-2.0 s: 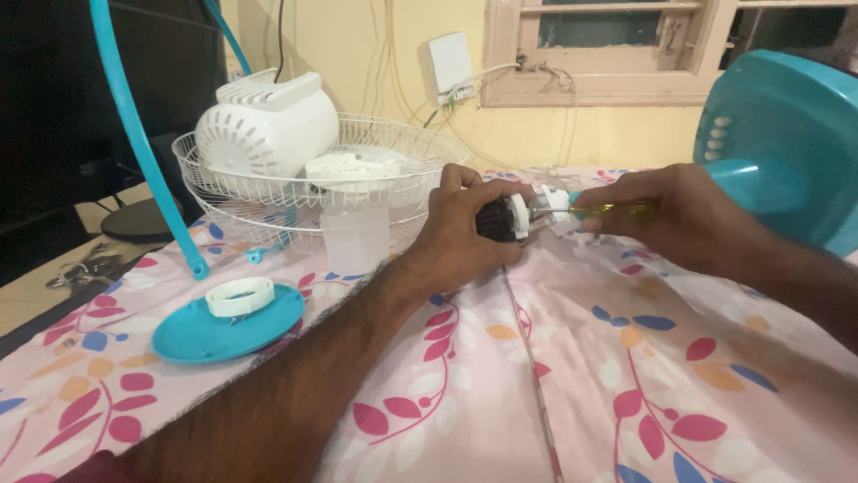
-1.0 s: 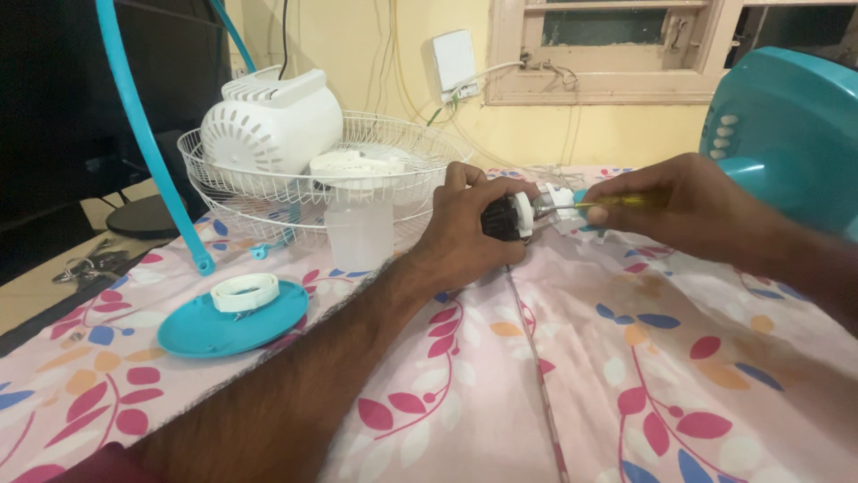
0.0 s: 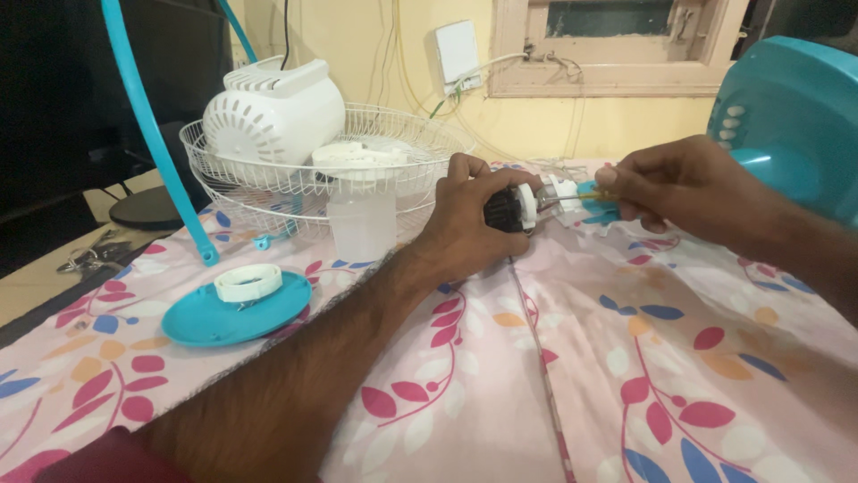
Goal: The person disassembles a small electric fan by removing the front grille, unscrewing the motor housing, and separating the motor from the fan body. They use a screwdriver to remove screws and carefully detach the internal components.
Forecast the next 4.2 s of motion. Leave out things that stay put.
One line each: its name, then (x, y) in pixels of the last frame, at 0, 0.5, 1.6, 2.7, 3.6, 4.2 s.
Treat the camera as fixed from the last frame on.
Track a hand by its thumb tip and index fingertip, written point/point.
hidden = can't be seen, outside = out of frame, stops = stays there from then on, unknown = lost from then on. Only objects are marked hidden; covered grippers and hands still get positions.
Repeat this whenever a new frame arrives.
yellow-handled screwdriver: (598, 195) (611, 188) (568, 180) (602, 206) (585, 197) (609, 194)
left hand: (524, 249)/(536, 188) (523, 250)/(535, 189) (524, 249)/(532, 184) (523, 251)/(535, 188) (546, 227)/(537, 188) (544, 217)/(537, 192)
right hand: (604, 184)/(618, 213) (604, 206)/(596, 181) (547, 202)/(565, 229) (593, 179)/(571, 203) (597, 204)/(590, 194) (596, 215)/(594, 190)

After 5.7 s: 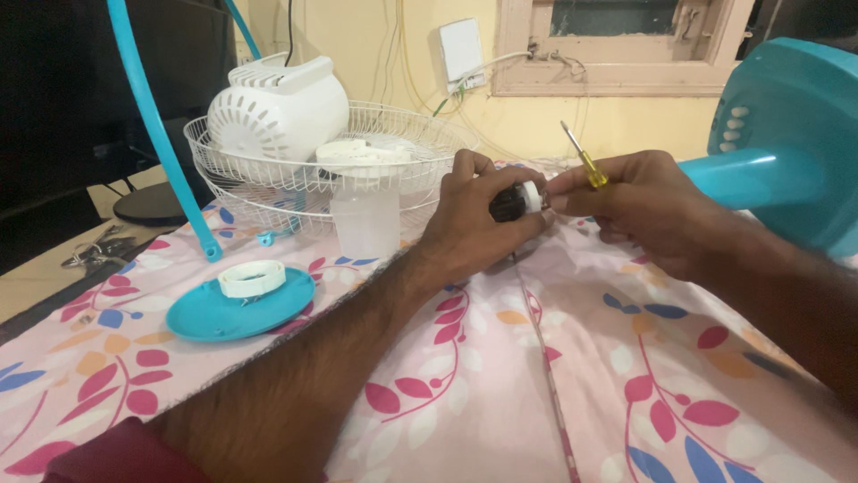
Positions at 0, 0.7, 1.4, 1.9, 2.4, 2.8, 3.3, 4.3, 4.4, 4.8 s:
yellow-handled screwdriver: (587, 161) (594, 157) (617, 145) (641, 152) (645, 160) (639, 151) (635, 150) (646, 161) (641, 170) (769, 243)
metal fan motor with black gearbox: (512, 203) (512, 202) (512, 201) (514, 190) (516, 189) (521, 192) (516, 186) (530, 197) (531, 198) (519, 198)
small metal screw: hidden hidden hidden hidden hidden hidden hidden (576, 201) (592, 209) (660, 244)
left hand: (545, 227)/(536, 184) (544, 227)/(537, 183) (549, 218)/(535, 181) (557, 188)/(549, 175) (561, 184)/(557, 173) (553, 173)/(543, 163) (552, 174)/(543, 173) (567, 201)/(566, 193) (561, 205)/(563, 200) (551, 196)/(547, 191)
right hand: (562, 205)/(551, 198) (559, 202)/(549, 192) (565, 192)/(556, 191) (576, 174)/(574, 186) (586, 172)/(578, 183) (578, 173)/(558, 181) (578, 186)/(553, 177) (588, 202)/(582, 211) (588, 213)/(587, 218) (711, 265)/(718, 254)

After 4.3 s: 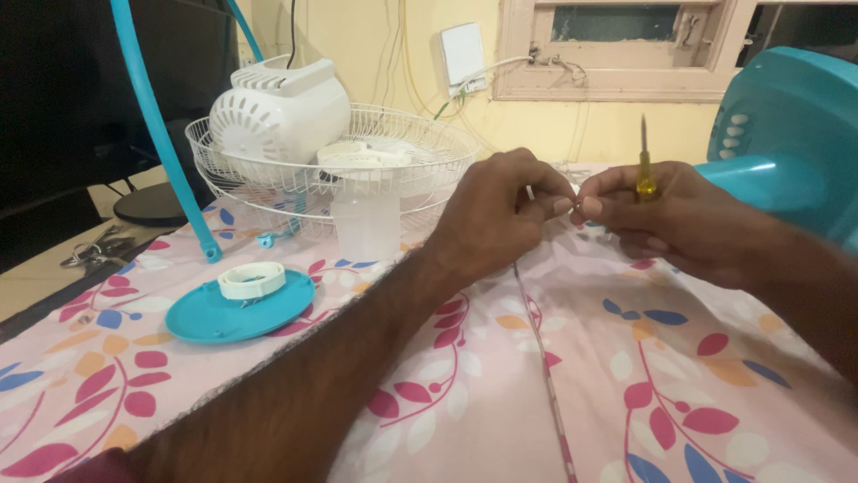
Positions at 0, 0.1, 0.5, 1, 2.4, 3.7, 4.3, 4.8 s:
yellow-handled screwdriver: (645, 168) (640, 177) (767, 249) outside (563, 181) (596, 147) (602, 181) (623, 161)
metal fan motor with black gearbox: (529, 202) (530, 203) (518, 203) (515, 201) (513, 205) stops
small metal screw: (575, 207) (591, 215) (658, 250) (748, 297) hidden hidden hidden hidden
left hand: (566, 207)/(565, 199) (560, 210)/(562, 205) (550, 201)/(546, 197) (535, 193)/(539, 191) (537, 238)/(527, 193) (540, 265)/(481, 191) (532, 256)/(486, 180) (531, 258)/(483, 179)
right hand: (587, 208)/(581, 217) (587, 218)/(585, 223) (709, 271)/(716, 260) (717, 235)/(726, 218) (546, 215)/(538, 200) (561, 186)/(556, 142) (589, 227)/(603, 204) (582, 221)/(598, 180)

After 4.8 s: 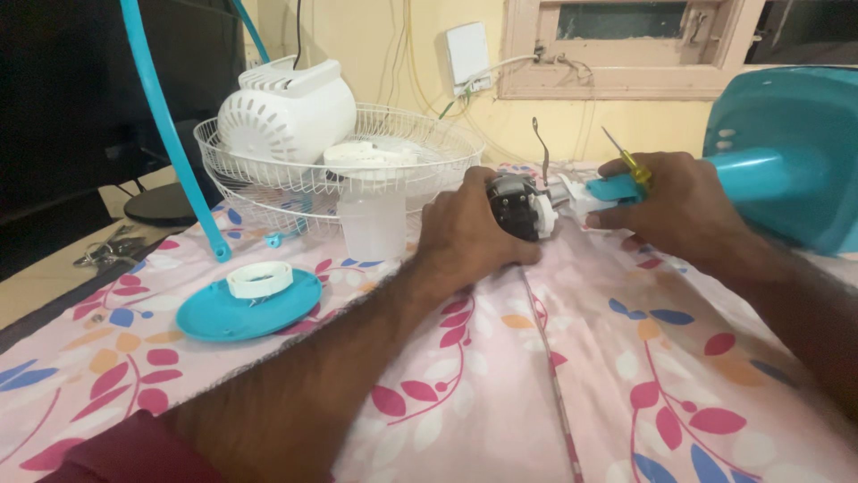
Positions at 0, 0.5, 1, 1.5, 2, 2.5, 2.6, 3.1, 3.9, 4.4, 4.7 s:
yellow-handled screwdriver: (630, 161) (563, 171) (565, 198) (569, 191) (595, 165) (625, 150) (627, 149) (612, 158) (595, 174) (606, 170) (684, 164)
metal fan motor with black gearbox: (517, 208) (507, 193) (512, 204) (512, 206) (520, 199) (521, 187) (521, 184) (523, 200) (527, 212) stops
left hand: (536, 258)/(489, 179) (530, 224)/(479, 169) (540, 248)/(488, 181) (534, 260)/(475, 194) (533, 242)/(488, 179) (532, 219)/(498, 200) (533, 216)/(495, 191) (540, 243)/(482, 176) (517, 253)/(479, 205) (507, 228)/(509, 185) (494, 217)/(500, 223)
right hand: (588, 221)/(604, 180) (580, 165)/(556, 200) (535, 224)/(524, 195) (539, 229)/(532, 215) (555, 198)/(536, 187) (574, 200)/(561, 168) (573, 197)/(560, 165) (564, 214)/(554, 196) (572, 233)/(570, 216) (574, 222)/(564, 202) (623, 188)/(638, 193)

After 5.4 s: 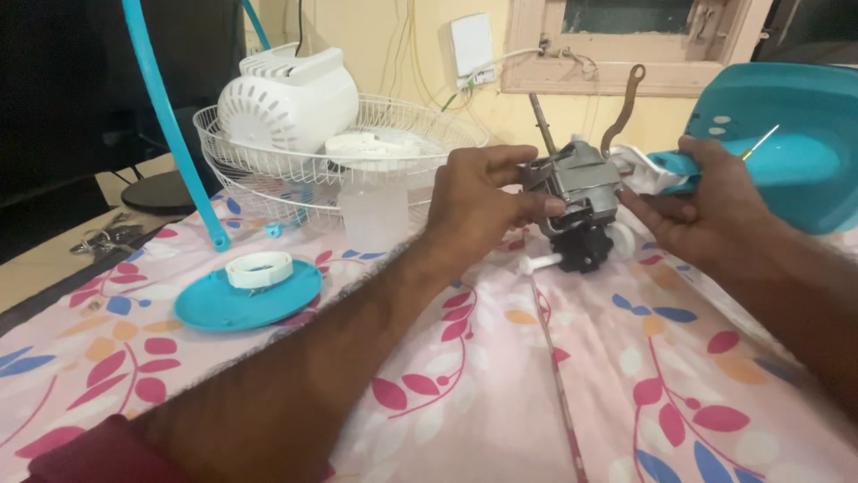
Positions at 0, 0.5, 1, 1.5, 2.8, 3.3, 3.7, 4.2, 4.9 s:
yellow-handled screwdriver: (748, 152) (726, 152) (685, 158) (612, 146) (631, 196) (592, 195) (584, 195) (620, 209) (607, 210)
metal fan motor with black gearbox: (579, 196) (579, 202) (558, 214) (535, 206) stops
teal fan base with neck: (778, 148) (767, 149) (760, 151) (771, 147) stops
left hand: (552, 209)/(530, 155) (556, 215)/(542, 171) (531, 214)/(517, 191) (501, 194)/(487, 206) (509, 190)/(504, 219) (521, 187)/(508, 208) (523, 196)/(515, 207) (524, 201)/(508, 214) (528, 201)/(514, 216)
right hand: (679, 145)/(664, 170) (675, 144)/(656, 180) (643, 163)/(636, 195) (629, 153)/(617, 179) (617, 201)/(625, 192) (605, 198)/(621, 208) (598, 196)/(617, 225) (589, 206)/(624, 225) (579, 207)/(609, 212)

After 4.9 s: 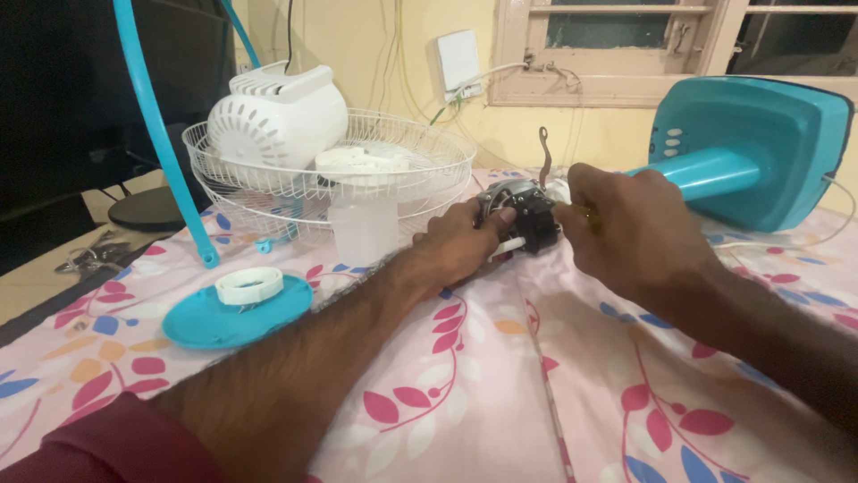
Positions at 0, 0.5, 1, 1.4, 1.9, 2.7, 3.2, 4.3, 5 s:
yellow-handled screwdriver: (590, 217) (580, 211) (570, 205) (563, 200) (565, 204) hidden hidden hidden hidden
left hand: (513, 209)/(501, 225) (513, 212)/(501, 224) (513, 213)/(492, 225) (515, 211)/(494, 222) (515, 213)/(496, 226) (516, 214)/(492, 227) (520, 217)/(494, 224) (519, 221)/(488, 229) (524, 214)/(487, 171)
right hand: (562, 215)/(592, 219) (569, 212)/(604, 215) (556, 200)/(588, 225) (564, 182)/(570, 230) (567, 200)/(575, 214) (558, 210)/(602, 227) (582, 203)/(566, 203) (563, 207)/(592, 230) (585, 197)/(592, 228)

